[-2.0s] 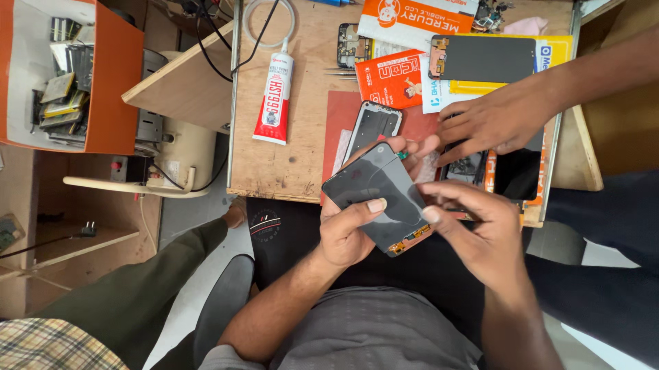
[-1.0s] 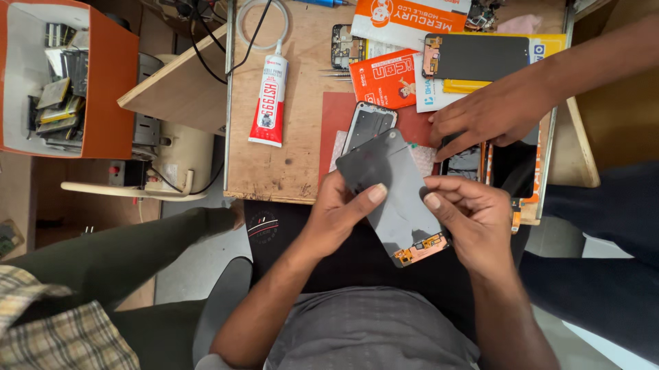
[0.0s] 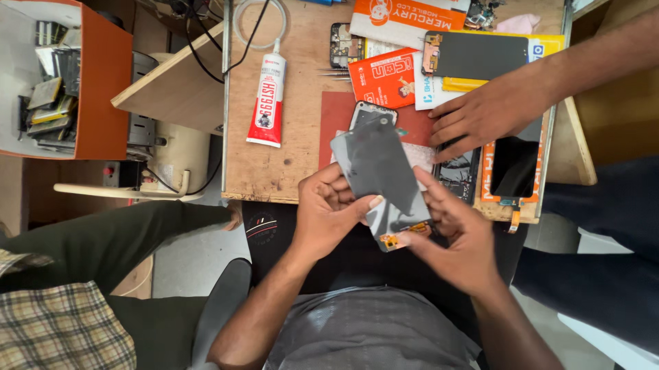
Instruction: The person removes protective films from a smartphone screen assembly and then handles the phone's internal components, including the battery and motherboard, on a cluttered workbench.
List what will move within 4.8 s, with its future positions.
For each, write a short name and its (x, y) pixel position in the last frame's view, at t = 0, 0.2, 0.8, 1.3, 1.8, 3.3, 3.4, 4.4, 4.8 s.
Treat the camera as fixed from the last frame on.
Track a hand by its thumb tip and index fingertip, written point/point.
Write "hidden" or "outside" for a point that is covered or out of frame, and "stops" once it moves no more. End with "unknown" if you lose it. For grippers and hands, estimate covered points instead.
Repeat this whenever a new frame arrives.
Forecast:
phone screen with glossy backing film: (381, 183) (368, 191) (361, 198) (362, 201) (369, 205) (365, 191) (370, 195) (366, 186) (367, 187)
left hand: (375, 199)/(371, 171) (366, 208)/(362, 184) (357, 214)/(355, 194) (360, 216)/(358, 196) (365, 217)/(363, 200) (362, 205)/(358, 177) (364, 206)/(360, 178) (362, 199)/(355, 172) (361, 197)/(354, 169)
right hand: (400, 237)/(416, 172) (375, 253)/(398, 188) (378, 259)/(373, 241) (389, 252)/(384, 231) (390, 254)/(387, 237) (403, 219)/(402, 195) (405, 213)/(406, 188) (419, 224)/(422, 217) (414, 228)/(427, 194)

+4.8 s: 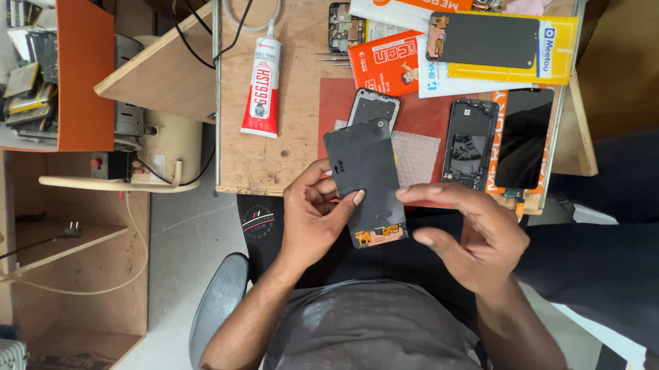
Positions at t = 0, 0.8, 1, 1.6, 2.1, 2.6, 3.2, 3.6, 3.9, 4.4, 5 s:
phone screen with glossy backing film: (366, 183) (368, 180) (368, 180) (369, 182) (379, 192) (386, 202) (334, 227) (319, 207) (317, 204) (321, 206) (327, 208)
left hand: (359, 194)/(353, 164) (364, 195)/(353, 161) (366, 195)/(354, 161) (365, 198)/(354, 167) (373, 207)/(368, 184) (376, 215)/(372, 198) (334, 221)/(333, 209) (319, 204)/(316, 195) (318, 200)/(316, 190) (321, 201)/(319, 191) (330, 201)/(329, 191)
right hand: (417, 228)/(431, 193) (395, 215)/(396, 180) (394, 213)/(389, 185) (398, 216)/(389, 192) (406, 192)/(407, 186) (414, 184)/(411, 181) (372, 236)/(370, 225) (386, 143)/(391, 120) (380, 143)/(384, 126) (378, 143)/(384, 133) (378, 143)/(377, 128)

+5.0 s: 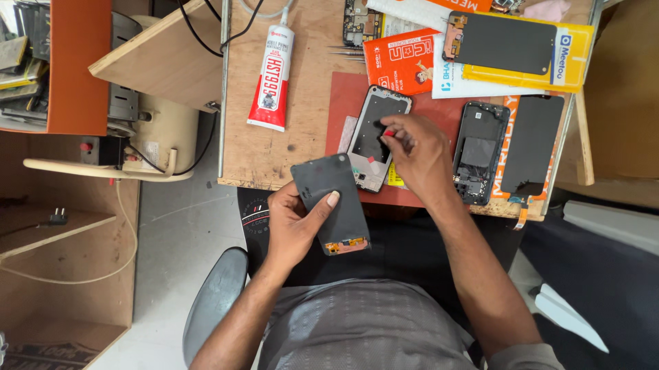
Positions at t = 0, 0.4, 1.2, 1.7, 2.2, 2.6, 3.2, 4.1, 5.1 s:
phone screen with glossy backing film: (332, 203) (340, 205) (327, 209) (325, 211) (332, 203) (331, 186) (292, 152) (321, 134) (328, 127)
small clear film with red tab: (389, 134) hidden hidden hidden (373, 174) (360, 152) (277, 95) (306, 75) (317, 68)
left hand: (335, 196)/(334, 186) (346, 196)/(339, 182) (352, 204)/(343, 166) (353, 206)/(347, 171) (350, 199)/(336, 172) (341, 177)/(330, 152) (291, 140)/(298, 131) (325, 144)/(307, 102) (345, 163)/(316, 97)
right hand: (385, 140)/(385, 124) (399, 149)/(394, 143) (388, 193)/(385, 188) (383, 192)/(379, 188) (386, 175)/(381, 147) (408, 156)/(403, 131) (377, 171)/(370, 154) (380, 179)/(379, 170) (433, 173)/(405, 170)

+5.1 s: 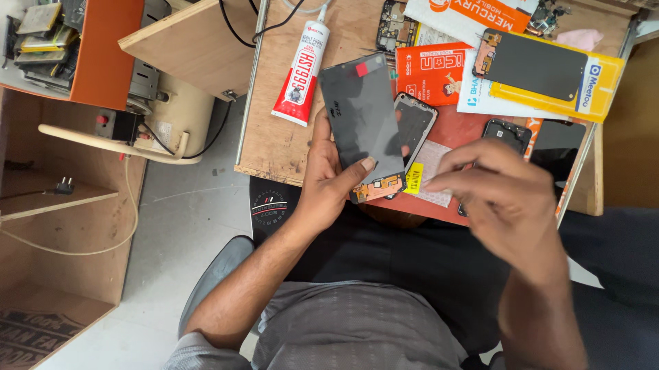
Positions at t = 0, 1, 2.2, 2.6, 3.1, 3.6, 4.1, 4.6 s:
phone screen with glossy backing film: (364, 128) (378, 139) (374, 135) (373, 135) (467, 147) (617, 224) (608, 225) (602, 216)
small clear film with red tab: (362, 70) (382, 77) (376, 73) (376, 75) hidden hidden hidden hidden
left hand: (374, 165)/(356, 98) (368, 183)/(371, 104) (387, 180)/(370, 101) (386, 180)/(364, 99) (397, 192)/(396, 127) (354, 177)/(355, 129) stops
right hand: (460, 187)/(435, 180) (394, 190)/(389, 181) (387, 219)/(389, 187) (405, 216)/(413, 186) (454, 166)/(449, 163) (570, 202)/(577, 218) (559, 205)/(567, 219) (550, 196)/(562, 209)

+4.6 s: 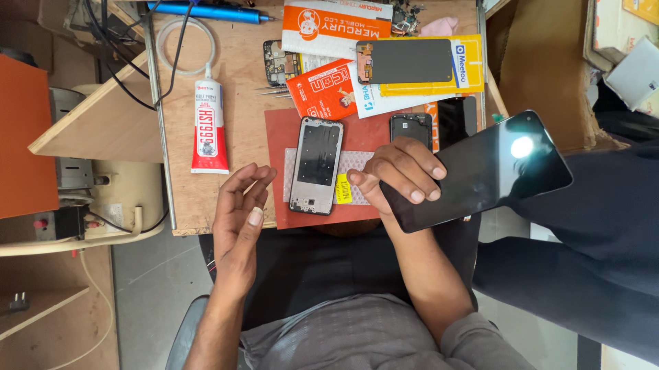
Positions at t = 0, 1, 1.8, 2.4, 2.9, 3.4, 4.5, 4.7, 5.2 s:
phone screen with glossy backing film: (476, 173) (295, 174) (269, 189) (498, 162) (562, 179) (622, 188) (463, 92) (443, 82) (452, 63)
phone screen with matte grey back: (405, 61) (405, 61) (405, 61) (405, 61) (405, 61) (406, 62) (336, 40) (306, 77) (318, 137)
small clear film with red tab: hidden (299, 129) (250, 151) hidden hidden hidden (502, 104) (483, 81) (396, 58)
small clear film with red tab: hidden (309, 211) (295, 222) hidden hidden hidden (439, 86) (415, 83) (435, 63)
left hand: (262, 212)/(251, 167) (230, 203)/(233, 171) (270, 205)/(271, 201) (290, 141)/(304, 124) (402, 86)/(413, 25) (392, 100)/(401, 29) (334, 93)/(311, 35) (312, 133)/(286, 74) (325, 182)/(298, 121)
right hand: (430, 170)/(446, 176) (314, 183)/(311, 181) (291, 199)/(293, 195) (425, 159)/(434, 156) (483, 169)/(497, 178) (534, 179)/(541, 189) (448, 110)/(461, 101) (433, 101)/(445, 91) (452, 147)/(459, 105)

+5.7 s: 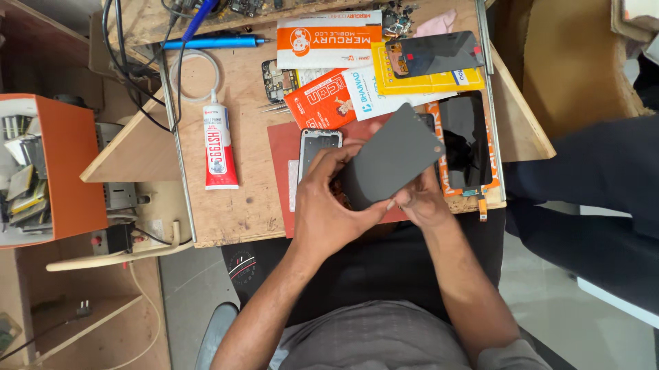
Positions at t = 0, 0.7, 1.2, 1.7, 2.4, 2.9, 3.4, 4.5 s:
phone screen with glossy backing film: (435, 54) (424, 70) (341, 68) stops
phone screen with matte grey back: (389, 159) (314, 160) (301, 165) (287, 177) (368, 160) (402, 160) (408, 163) (482, 150)
silver and black phone midframe: (317, 152) (317, 152) (317, 152) (317, 152) (317, 152) (317, 152) (317, 152) (298, 173)
yellow Meetoo packet: (428, 70) (425, 73) (340, 59) stops
white screen protector packet with blue text: (386, 99) (388, 105) (414, 88) (400, 91) stops
small clear film with red tab: (409, 58) (402, 67) (313, 69) stops
left hand: (387, 200)/(360, 150) (326, 203)/(300, 153) (309, 214)/(281, 162) (298, 216)/(268, 170) (354, 217)/(302, 154) (384, 234)/(342, 165) (380, 220)/(343, 164) (301, 164)/(285, 146)
right hand: (404, 200)/(395, 124) (434, 93)/(419, 66) (341, 95)/(333, 69) (344, 114)/(337, 67) (384, 192)/(344, 128) (427, 186)/(385, 126) (430, 194)/(399, 129) (525, 180)/(465, 122)

